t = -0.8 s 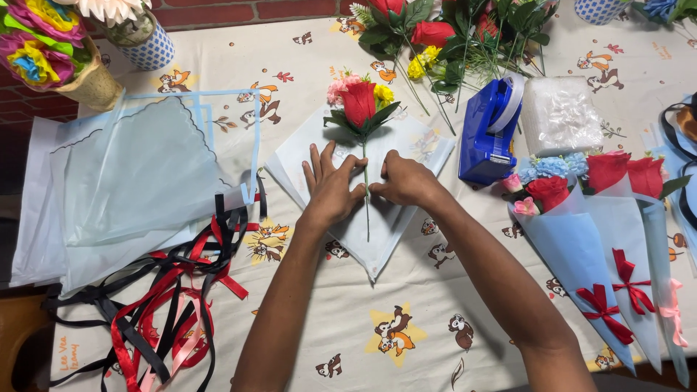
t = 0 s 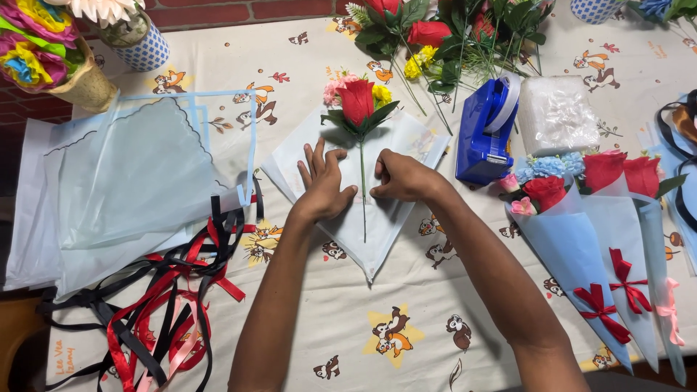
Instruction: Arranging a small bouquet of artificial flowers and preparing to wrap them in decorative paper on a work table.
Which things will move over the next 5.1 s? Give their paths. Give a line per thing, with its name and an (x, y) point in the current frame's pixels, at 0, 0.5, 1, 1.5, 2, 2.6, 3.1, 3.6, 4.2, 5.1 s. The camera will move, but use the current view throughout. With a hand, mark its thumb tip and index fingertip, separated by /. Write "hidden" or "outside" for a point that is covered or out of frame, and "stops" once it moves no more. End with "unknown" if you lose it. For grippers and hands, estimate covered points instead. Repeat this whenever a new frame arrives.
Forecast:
pale blue wrapping paper sheet: (360, 180) (360, 180) (360, 180) (360, 180) (356, 179) (355, 166) (352, 169) (349, 168) stops
red rose bunch with pink and yellow flowers: (359, 120) (360, 119) (359, 117) (359, 117) (359, 117) (362, 105) stops
left hand: (354, 189)/(343, 157) (362, 183)/(342, 152) (351, 185)/(340, 153) (359, 183)/(340, 152) (348, 173)/(341, 145) (359, 187)/(371, 185) (371, 236)/(371, 221) (366, 236)/(366, 225) (358, 259)/(357, 252) (354, 263)/(349, 236)
right hand: (375, 192)/(381, 175) (371, 186)/(381, 174) (376, 190)/(380, 176) (372, 189)/(380, 175) (404, 159)/(410, 156) (432, 174)/(436, 167) (414, 174)/(417, 164) (389, 181)/(398, 158) (383, 179)/(392, 146) (381, 178)/(391, 149)

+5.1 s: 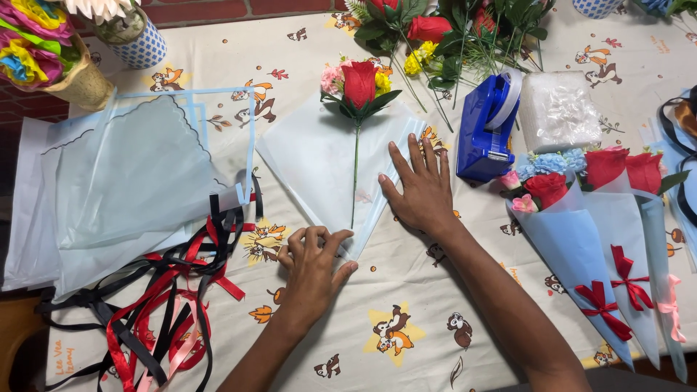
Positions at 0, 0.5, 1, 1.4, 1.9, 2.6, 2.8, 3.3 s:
left hand: (354, 262)/(349, 235) (363, 271)/(357, 243) (361, 252)/(359, 239) (358, 256)/(380, 201) (357, 256)/(388, 183) stops
right hand: (381, 176)/(390, 147) (383, 178)/(391, 144) (395, 169)/(398, 143) (397, 161)/(404, 134) (414, 154)/(419, 127) (498, 147)/(505, 146) (495, 148)/(501, 148) (496, 160)/(500, 172)

